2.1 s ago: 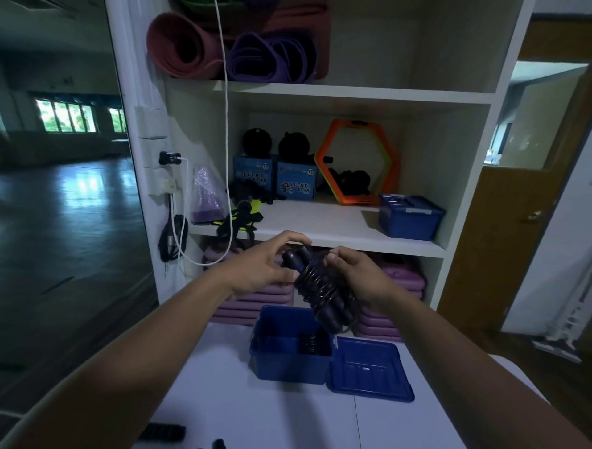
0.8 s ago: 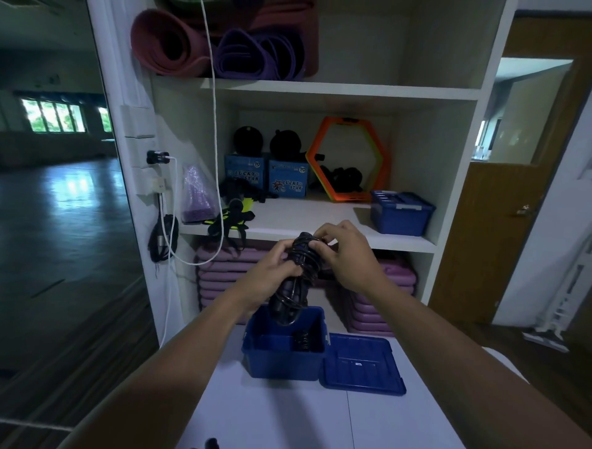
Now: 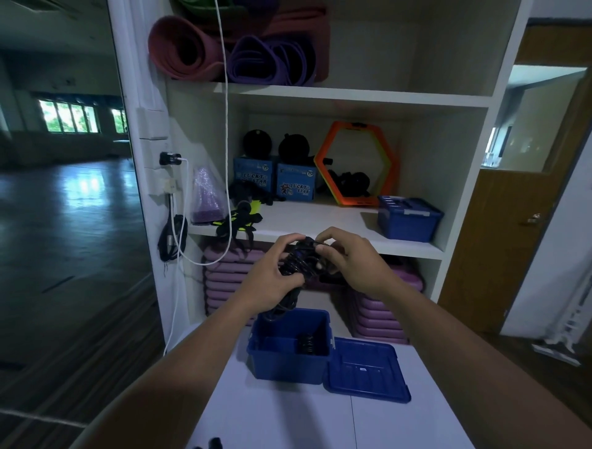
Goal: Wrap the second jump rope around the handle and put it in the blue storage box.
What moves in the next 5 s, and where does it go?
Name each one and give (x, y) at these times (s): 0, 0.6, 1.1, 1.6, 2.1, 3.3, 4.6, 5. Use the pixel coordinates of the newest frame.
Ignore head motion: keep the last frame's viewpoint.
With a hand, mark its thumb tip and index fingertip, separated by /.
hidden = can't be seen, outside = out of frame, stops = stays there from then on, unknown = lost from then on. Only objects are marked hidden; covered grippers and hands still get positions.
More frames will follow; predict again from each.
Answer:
black jump rope: (294, 273) (300, 273) (304, 270) (292, 265) (293, 276) (275, 274) (291, 314) (292, 336)
left hand: (302, 277)/(306, 236) (302, 271)/(310, 242) (302, 274)/(313, 255) (292, 269)/(297, 256) (299, 274)/(300, 258) (275, 259)/(272, 240) (292, 306)/(284, 301) (293, 332)/(285, 323)
right hand: (318, 246)/(317, 248) (326, 255)/(323, 265) (340, 264)/(343, 264) (328, 251)/(337, 265) (317, 227)/(317, 232) (297, 249)/(293, 259) (326, 318)/(324, 316) (328, 342)/(333, 339)

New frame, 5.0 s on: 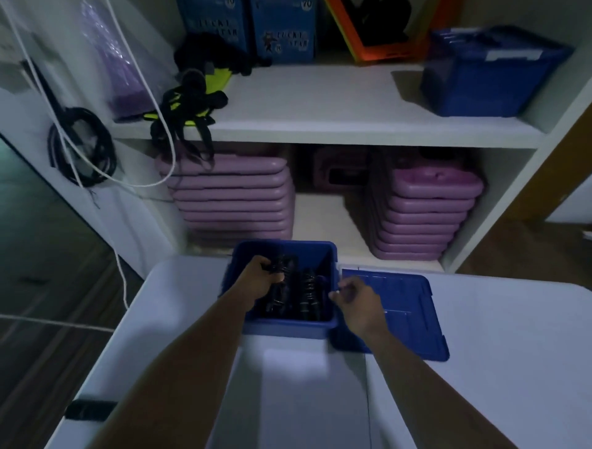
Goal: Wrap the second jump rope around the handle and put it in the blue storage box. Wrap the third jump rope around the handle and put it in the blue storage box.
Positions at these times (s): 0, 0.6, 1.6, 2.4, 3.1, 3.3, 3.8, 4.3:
left hand: (282, 280)/(271, 268) (277, 290)/(277, 285) (223, 303)/(223, 306) outside outside outside outside outside
right hand: (333, 297)/(340, 294) (332, 293)/(338, 290) (297, 310)/(294, 318) outside outside outside outside outside

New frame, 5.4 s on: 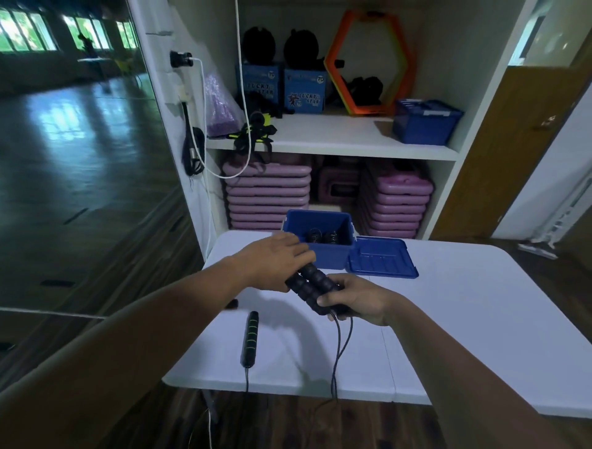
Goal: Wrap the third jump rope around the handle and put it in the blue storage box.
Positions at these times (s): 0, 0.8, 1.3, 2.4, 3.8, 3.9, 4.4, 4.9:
black jump rope: (313, 287) (325, 255) (330, 220) (332, 243) (357, 211) (364, 191) (338, 153) (376, 188)
left hand: (292, 281)/(307, 262) (299, 258)/(307, 235) (322, 247)/(308, 246) (325, 240)/(310, 242) (339, 226)/(356, 198) (346, 210)/(359, 179) (338, 169)/(329, 151) (360, 203)/(358, 179)
right hand: (316, 303)/(311, 297) (331, 268)/(321, 257) (372, 218)/(365, 235) (374, 241)/(383, 247) (370, 174)/(366, 177) (376, 180)/(370, 183) (363, 210)/(355, 213) (382, 155)/(378, 158)

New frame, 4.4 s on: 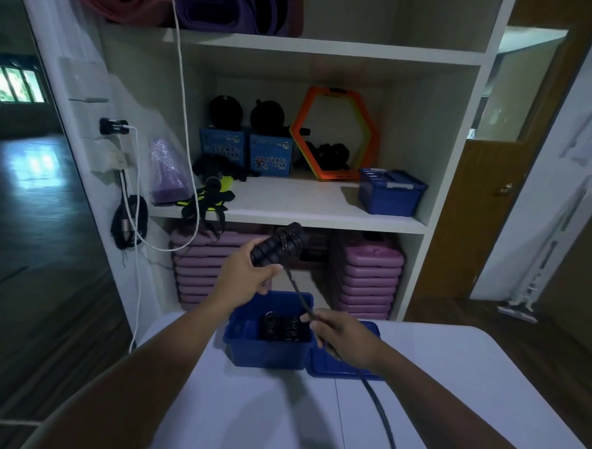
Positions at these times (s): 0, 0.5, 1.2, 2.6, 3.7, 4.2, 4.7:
black jump rope: (278, 246) (323, 301) (290, 268) (322, 285) (288, 267) (329, 297) (318, 284)
left hand: (280, 265)/(270, 241) (302, 322)/(300, 286) (279, 279)/(283, 257) (304, 288)/(307, 268) (284, 274)/(277, 255) (312, 301)/(316, 278) (295, 283)/(299, 247)
right hand: (313, 320)/(302, 322) (332, 251)/(328, 253) (315, 276)/(315, 285) (327, 256)/(324, 258) (316, 285)/(317, 292) (318, 260)/(322, 262) (319, 260)/(327, 271)

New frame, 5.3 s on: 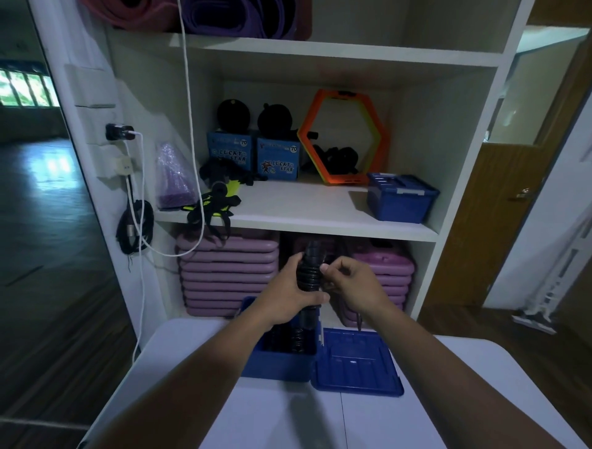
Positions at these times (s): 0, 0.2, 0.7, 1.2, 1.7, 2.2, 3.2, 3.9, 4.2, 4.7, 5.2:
black jump rope: (309, 280) (307, 275) (300, 275) (296, 272) (299, 271) (315, 268) (304, 273) (306, 262) (310, 261) (300, 269) (294, 266)
left hand: (330, 297)/(313, 256) (319, 291)/(311, 253) (316, 282)/(313, 256) (306, 272)/(301, 236) (306, 266)/(299, 242) (322, 269)/(314, 246) (320, 300)/(309, 262) (318, 275)/(313, 249) (323, 275)/(313, 211) (313, 273)/(308, 223) (305, 273)/(309, 225)
right hand: (321, 266)/(327, 281) (319, 266)/(323, 277) (327, 249)/(320, 245) (322, 256)/(313, 257) (324, 248)/(323, 221) (340, 244)/(339, 226) (321, 257)/(324, 238) (321, 242)/(327, 230) (308, 243)/(322, 232) (319, 239)/(318, 230) (321, 225)/(311, 228)

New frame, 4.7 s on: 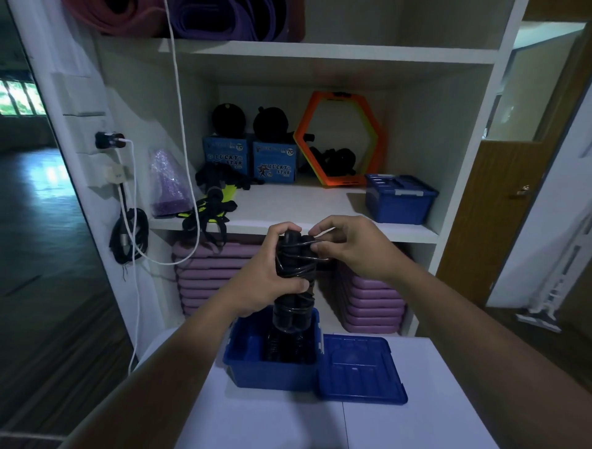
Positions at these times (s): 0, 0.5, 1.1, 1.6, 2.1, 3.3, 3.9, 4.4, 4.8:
black jump rope: (294, 280) (288, 277) (284, 276) (271, 283) (278, 292) (257, 253) (241, 250) (243, 265) (247, 258)
left hand: (308, 283)/(302, 231) (299, 284)/(302, 234) (289, 294)/(295, 243) (282, 283)/(285, 242) (276, 234)/(297, 251) (250, 210)/(259, 216) (243, 210)/(249, 221) (243, 229)/(253, 227) (244, 211)/(247, 224)
right hand: (313, 247)/(312, 237) (315, 232)/(305, 236) (311, 254)/(305, 261) (302, 241)/(293, 238) (290, 250)/(293, 253) (311, 247)/(298, 255) (267, 219)/(268, 225) (267, 227)/(260, 234) (269, 228)/(260, 229)

